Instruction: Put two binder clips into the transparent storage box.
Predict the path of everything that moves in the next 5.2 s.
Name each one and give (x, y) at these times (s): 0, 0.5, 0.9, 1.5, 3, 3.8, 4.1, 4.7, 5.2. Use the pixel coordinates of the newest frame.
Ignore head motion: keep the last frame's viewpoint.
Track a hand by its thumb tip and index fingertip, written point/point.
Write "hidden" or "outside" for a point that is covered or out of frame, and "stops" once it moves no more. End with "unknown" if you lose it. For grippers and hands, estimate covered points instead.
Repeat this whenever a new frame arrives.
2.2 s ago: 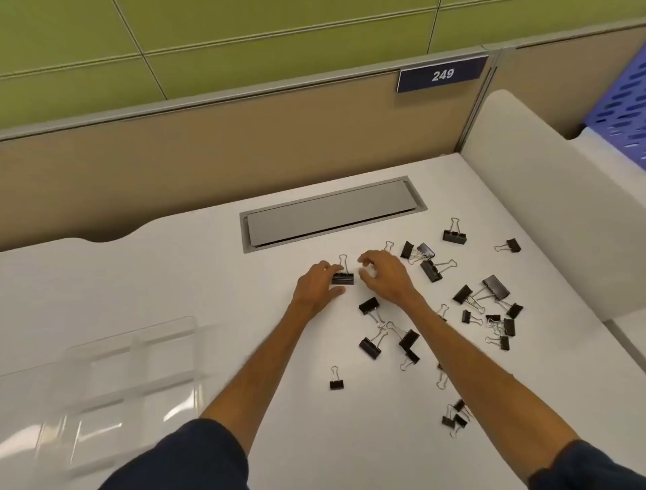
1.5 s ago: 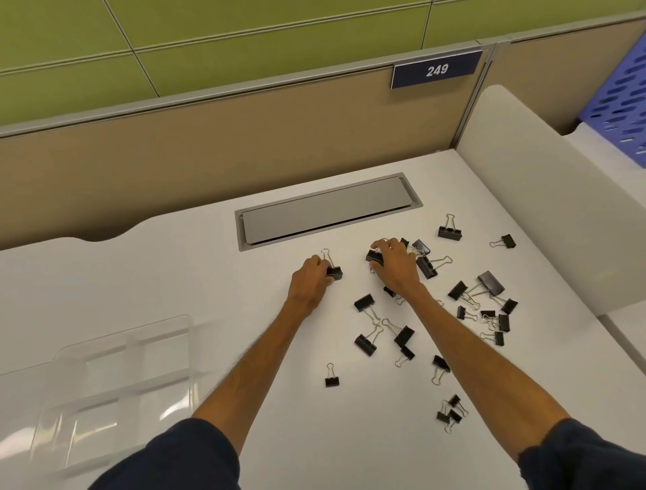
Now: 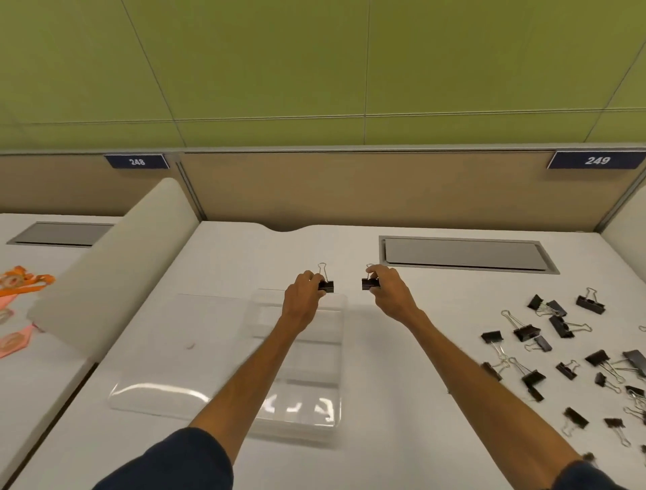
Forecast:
large black binder clip: (326, 286) (256, 284) (235, 284) (235, 287) (268, 307) hidden hidden (266, 323) (266, 323)
large black binder clip: (370, 283) (303, 279) (276, 293) (266, 313) (279, 323) stops
left hand: (321, 290)/(320, 282) (250, 288)/(250, 282) (228, 287)/(229, 282) (226, 289)/(228, 285) (261, 308)/(262, 300) (274, 314)/(273, 306) (294, 315)/(293, 308) (402, 325)/(392, 319) (484, 336)/(476, 325)
right hand: (378, 290)/(369, 273) (303, 285)/(299, 269) (271, 298)/(271, 286) (261, 323)/(263, 317) (290, 290)/(287, 294) (298, 303)/(296, 307) (322, 309)/(321, 309) (435, 321)/(437, 313) (527, 332)/(527, 323)

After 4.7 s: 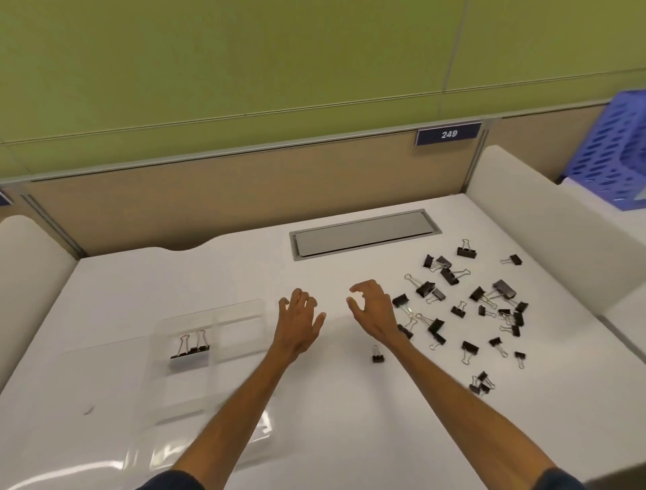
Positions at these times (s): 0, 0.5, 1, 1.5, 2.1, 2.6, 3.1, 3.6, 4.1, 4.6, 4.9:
large black binder clip: (425, 289) (425, 289) (425, 289) (427, 288) (422, 282) (395, 276) (320, 291) (236, 312) (188, 336) stops
large black binder clip: (449, 276) (449, 276) (449, 276) (451, 275) (449, 273) (425, 269) (350, 280) (263, 297) (207, 320) (198, 320) (194, 323)
left hand: (322, 313)/(313, 309) (394, 302)/(387, 293) (416, 294)/(414, 279) (425, 293)/(435, 275) (429, 288)/(423, 270) (405, 286)/(398, 267) (331, 301)/(321, 282) (240, 321)/(231, 305) (194, 342)/(179, 336) (196, 333)/(175, 331) (167, 336)/(162, 331)
right hand: (350, 300)/(351, 292) (426, 287)/(425, 280) (450, 283)/(448, 274) (445, 280)/(450, 269) (447, 279)/(450, 270) (422, 275)/(426, 266) (347, 286)/(351, 276) (263, 304)/(263, 292) (206, 328)/(205, 313) (199, 328)/(198, 314) (195, 331)/(193, 317)

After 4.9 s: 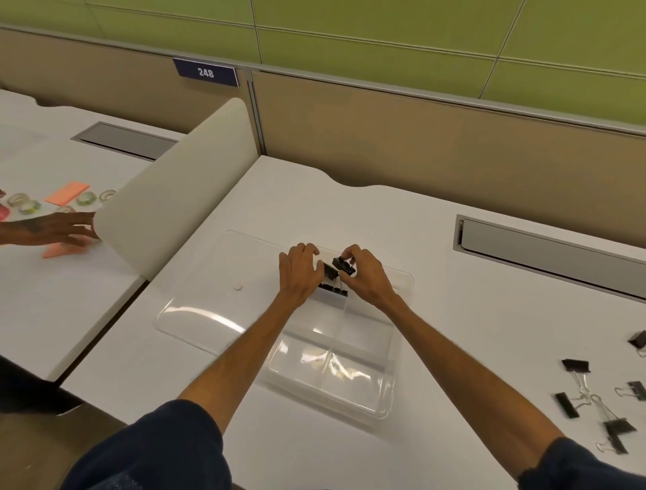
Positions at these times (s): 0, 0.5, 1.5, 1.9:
large black binder clip: (344, 266) (331, 274) hidden hidden
left hand: (316, 264)/(314, 258) (301, 268)/(309, 256) (365, 281)/(372, 275) (438, 309)/(442, 303)
right hand: (342, 273)/(345, 259) (330, 283)/(331, 268) (413, 291)/(413, 281) (497, 324)/(494, 313)

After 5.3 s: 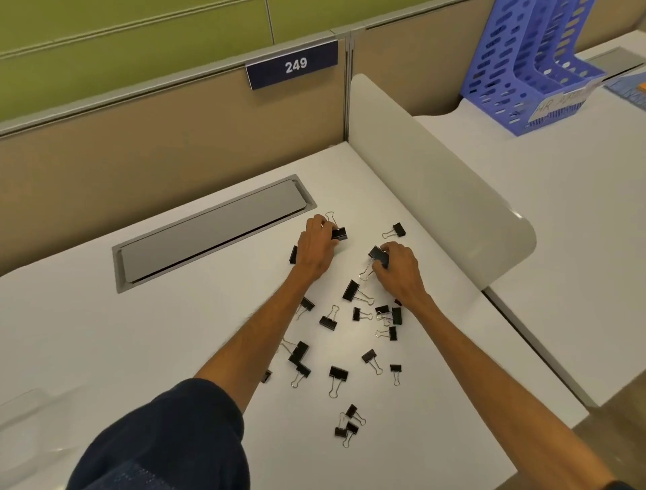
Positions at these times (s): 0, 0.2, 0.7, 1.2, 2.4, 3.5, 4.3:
large black binder clip: (337, 233) (324, 234) (263, 259) (165, 313) outside outside hidden
large black binder clip: (378, 256) (371, 248) (318, 255) (220, 289) outside outside hidden
left hand: (334, 241)/(330, 228) (321, 243)/(317, 229) (264, 268)/(259, 251) (165, 323)/(160, 306) outside outside outside
right hand: (378, 264)/(381, 255) (369, 256)/(374, 246) (313, 264)/(318, 247) (220, 301)/(222, 276) outside outside (14, 418)/(9, 404)

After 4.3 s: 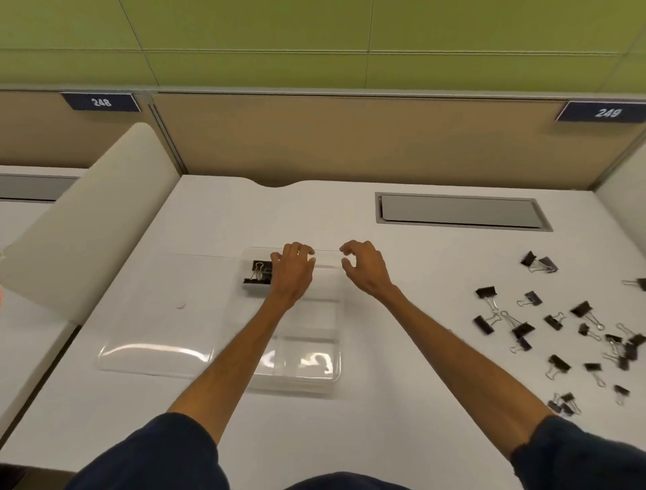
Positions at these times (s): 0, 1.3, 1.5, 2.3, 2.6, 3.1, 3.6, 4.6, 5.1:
medium black binder clip: (581, 309) (581, 309) (581, 309) (581, 309) (581, 309) (582, 310) (531, 271) (507, 263) (513, 269)
medium black binder clip: (547, 264) (547, 264) (547, 264) (547, 264) (547, 264) (547, 264) (547, 264) (570, 280) (580, 278)
left hand: (309, 259)/(309, 254) (485, 292)/(482, 290) (514, 299)/(510, 297) (561, 305)/(557, 300) (573, 311)/(582, 292) (582, 314)/(591, 300) (534, 277)/(533, 259) (512, 272)/(504, 254) (519, 279)/(513, 260)
right hand: (347, 260)/(344, 251) (543, 307)/(540, 298) (572, 315)/(569, 305) (608, 323)/(608, 312) (614, 319)/(612, 308) (609, 315)/(607, 303) (585, 274)/(573, 266) (568, 288)/(570, 269) (574, 286)/(580, 272)

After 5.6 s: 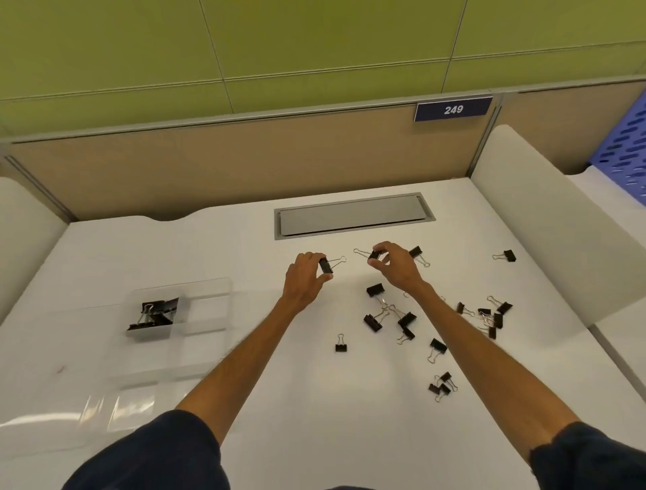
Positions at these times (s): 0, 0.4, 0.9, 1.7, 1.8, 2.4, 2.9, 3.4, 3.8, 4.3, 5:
medium black binder clip: (325, 266) (262, 270) (198, 292) (158, 306) (157, 305) (187, 299) (202, 300) (198, 303) stops
medium black binder clip: (376, 254) (316, 256) (247, 276) (201, 298) (201, 298) (213, 309) stops
left hand: (330, 274)/(323, 259) (263, 279)/(259, 264) (198, 300)/(193, 286) (157, 310)/(146, 303) (157, 310)/(146, 303) (189, 304)/(179, 295) (198, 308)/(192, 289) (191, 303)/(200, 289) (237, 300)/(246, 295) (301, 303)/(310, 300) (377, 315)/(365, 312)
right hand: (369, 261)/(374, 251) (310, 264)/(315, 255) (240, 286)/(245, 274) (188, 310)/(193, 292) (186, 311)/(193, 291) (217, 285)/(217, 284) (227, 284)/(223, 285) (239, 287)/(235, 287) (289, 282)/(285, 282) (372, 291)/(363, 287) (391, 292)/(391, 285)

